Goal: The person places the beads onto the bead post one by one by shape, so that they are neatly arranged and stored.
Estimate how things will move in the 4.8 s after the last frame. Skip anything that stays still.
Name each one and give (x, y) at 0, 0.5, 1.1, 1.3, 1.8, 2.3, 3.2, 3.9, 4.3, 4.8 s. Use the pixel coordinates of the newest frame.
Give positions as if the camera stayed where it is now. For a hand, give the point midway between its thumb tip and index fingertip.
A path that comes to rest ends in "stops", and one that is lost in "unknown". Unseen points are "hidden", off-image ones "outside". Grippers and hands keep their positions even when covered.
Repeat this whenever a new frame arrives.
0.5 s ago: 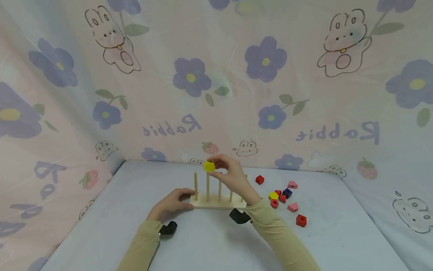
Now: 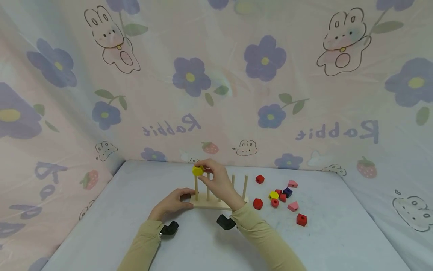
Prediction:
yellow polygonal bead: (198, 171) (196, 176) (197, 190) (197, 197) stops
right hand: (198, 171) (197, 176) (201, 190) (201, 197) (204, 200) (222, 213) (265, 202) (260, 206) stops

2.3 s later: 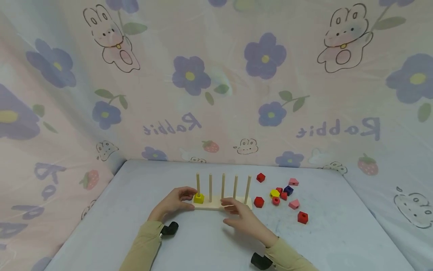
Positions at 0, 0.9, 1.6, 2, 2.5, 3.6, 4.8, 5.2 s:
red polygonal bead: (258, 202) (258, 202) (260, 203) (261, 204) (261, 202) (250, 154) (195, 169) (197, 176)
right hand: (224, 211) (266, 200) (261, 204) (261, 206) (261, 204) (250, 155) (196, 170) (199, 176)

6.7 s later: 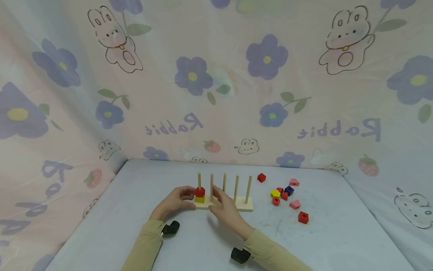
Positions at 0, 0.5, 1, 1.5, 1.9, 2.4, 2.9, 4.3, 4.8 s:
right hand: (212, 197) (231, 207) (264, 199) (289, 190) (292, 188) (286, 190) (281, 194) (276, 198) (279, 187)

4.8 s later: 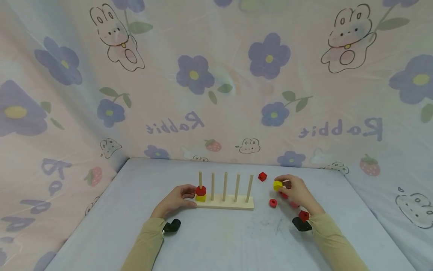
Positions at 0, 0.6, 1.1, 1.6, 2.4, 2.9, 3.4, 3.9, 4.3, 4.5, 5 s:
yellow polygonal bead: (278, 185) (264, 162) (234, 157) (209, 165) (199, 170) (200, 173) (200, 182) stops
right hand: (280, 186) (265, 163) (236, 158) (209, 166) (200, 170) (202, 172) (202, 183) (207, 187) (217, 202) (229, 214) (289, 204)

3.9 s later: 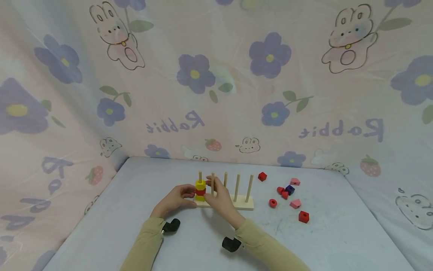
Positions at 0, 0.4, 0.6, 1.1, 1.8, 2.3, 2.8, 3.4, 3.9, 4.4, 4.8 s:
red cube bead: (304, 217) (304, 217) (304, 217) (304, 216) (304, 214) (286, 178) (238, 164) (211, 169) (211, 170) (213, 175) (212, 190)
right hand: (207, 187) (217, 202) (229, 214) (290, 204) (303, 217) (284, 180) (238, 165) (211, 170) (213, 172) (214, 176) (215, 192)

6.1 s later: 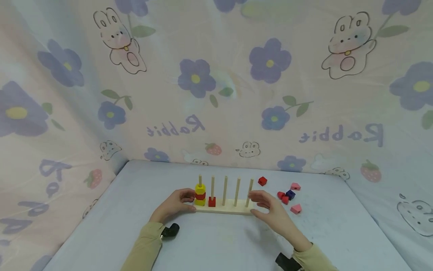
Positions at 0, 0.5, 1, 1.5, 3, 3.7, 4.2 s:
dark blue cube bead: (290, 194) (290, 194) (291, 194) (291, 193) (258, 155) (218, 170) (212, 176)
right hand: (253, 202) (289, 186) (294, 192) (294, 196) (259, 156) (219, 171) (213, 176)

